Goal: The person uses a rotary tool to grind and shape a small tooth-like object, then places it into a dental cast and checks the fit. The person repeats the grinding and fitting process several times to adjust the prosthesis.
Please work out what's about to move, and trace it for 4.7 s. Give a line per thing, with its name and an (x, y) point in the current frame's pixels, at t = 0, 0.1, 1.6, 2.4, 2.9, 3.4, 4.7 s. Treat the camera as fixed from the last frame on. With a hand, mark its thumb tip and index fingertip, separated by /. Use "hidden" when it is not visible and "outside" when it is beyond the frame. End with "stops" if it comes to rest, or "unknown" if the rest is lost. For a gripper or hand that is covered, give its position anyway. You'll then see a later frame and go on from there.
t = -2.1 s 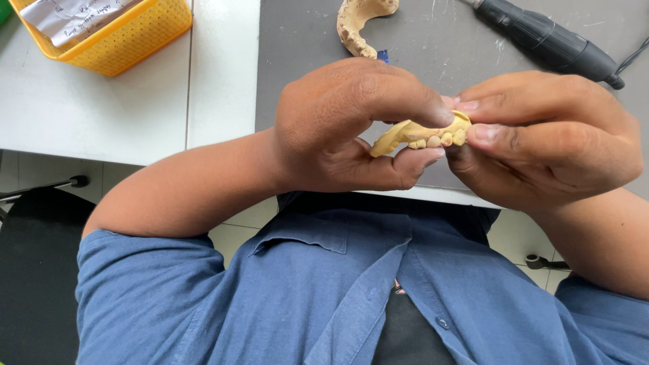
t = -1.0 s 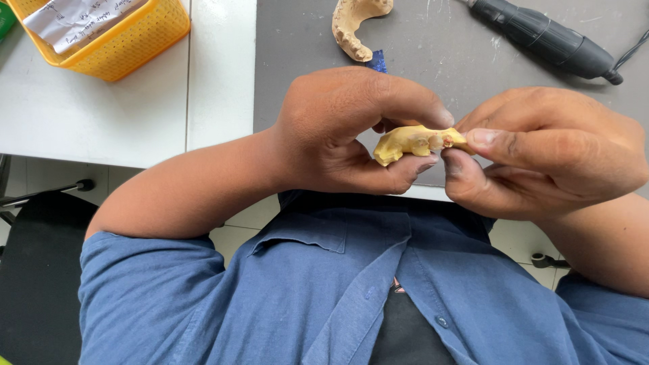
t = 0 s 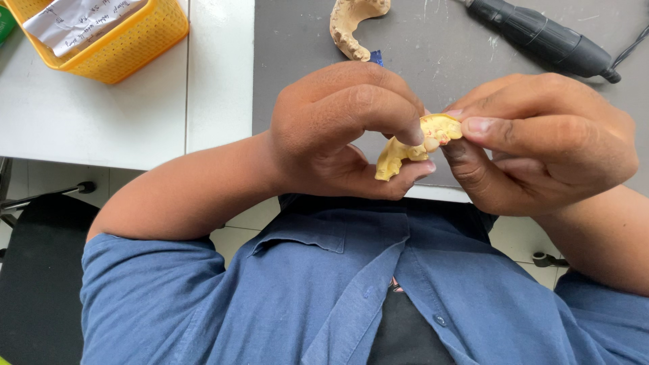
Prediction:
yellow partial dental cast: (422, 143) (422, 143) (424, 148) (423, 152) (427, 156) (433, 155) (432, 28)
left hand: (425, 159)/(416, 132) (429, 161)/(416, 132) (417, 171)/(398, 129) (422, 189)/(405, 145) (418, 205)/(411, 153) (400, 208)/(420, 127) (393, 44)/(405, 26)
right hand: (449, 139)/(476, 118) (450, 143)/(473, 115) (466, 176)/(467, 126) (469, 182)/(454, 129) (471, 159)/(473, 120) (472, 132)/(498, 107) (458, 37)/(472, 24)

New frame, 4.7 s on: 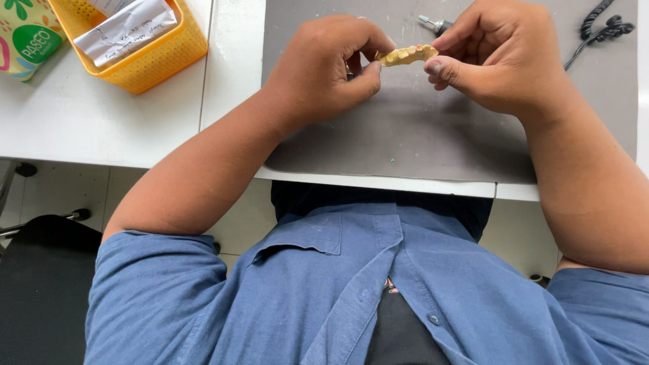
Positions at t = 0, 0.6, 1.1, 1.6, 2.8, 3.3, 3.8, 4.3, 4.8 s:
yellow partial dental cast: (408, 55) (410, 63) (405, 67) (398, 88) (401, 91) (407, 85) (410, 81) (416, 78) (416, 100)
blue and red articulating paper: (362, 80) (362, 80) (362, 80) (362, 80) (362, 80) (362, 80) (365, 78) (380, 58) (395, 54)
left hand: (376, 68)/(386, 53) (369, 77)/(381, 67) (369, 87)/(379, 76) unknown
right hand: (431, 62)/(442, 51) (435, 68)/(445, 54) (431, 72)/(439, 62) (422, 81)/(433, 79) (424, 86)/(420, 72) (426, 69)/(426, 58) (427, 67)/(428, 55) (435, 61)/(433, 60) (414, 75)/(420, 50)

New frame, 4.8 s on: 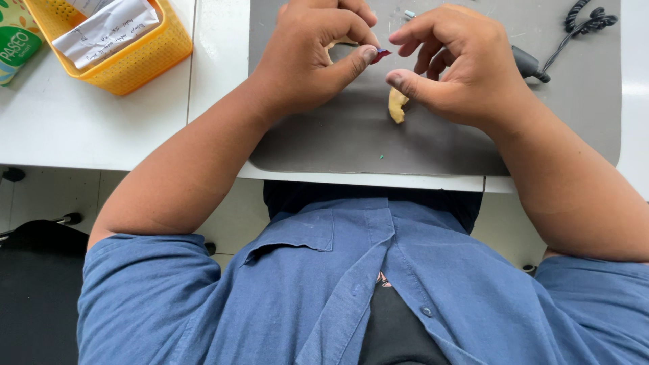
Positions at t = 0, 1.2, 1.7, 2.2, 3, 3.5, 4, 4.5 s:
beige full-arch dental cast: (336, 44) (353, 20) (356, 45) (365, 41) (374, 64) (367, 64) (364, 61) (349, 38)
blue and red articulating paper: (379, 55) (423, 30) (429, 34) (408, 58) (405, 47) (397, 60) (394, 62) (381, 35)
left hand: (365, 53)/(367, 44) (356, 37)/outside (337, 50)/(351, 10) (351, 39)/(373, 6) (366, 61)/(387, 37) (372, 64)/(389, 40) (374, 60)/(387, 37) (359, 38)/(370, 27)
right hand: (398, 75)/(404, 50) (442, 35)/(448, 34) (448, 42)/(455, 34) (429, 53)/(432, 47) (424, 49)/(428, 42) (414, 74)/(421, 72) (417, 81)/(424, 67) (397, 130)/(395, 68)

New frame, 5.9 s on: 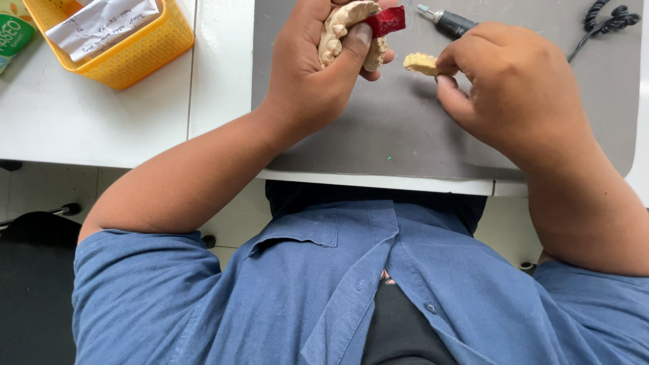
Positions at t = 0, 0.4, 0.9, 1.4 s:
yellow partial dental cast: (426, 65) (402, 122) (414, 125) (419, 131)
beige full-arch dental cast: (351, 30) (375, 79) (385, 98) (392, 101)
blue and red articulating paper: (387, 20) (422, 71) (438, 104) (439, 109)
left hand: (362, 27)/(369, 7) (398, 79)/(397, 48) (414, 121)/(413, 90) (404, 150)/(416, 106)
right hand: (439, 80)/(445, 70) (415, 117)/(426, 112) (429, 117)/(440, 119) (428, 123)/(445, 126)

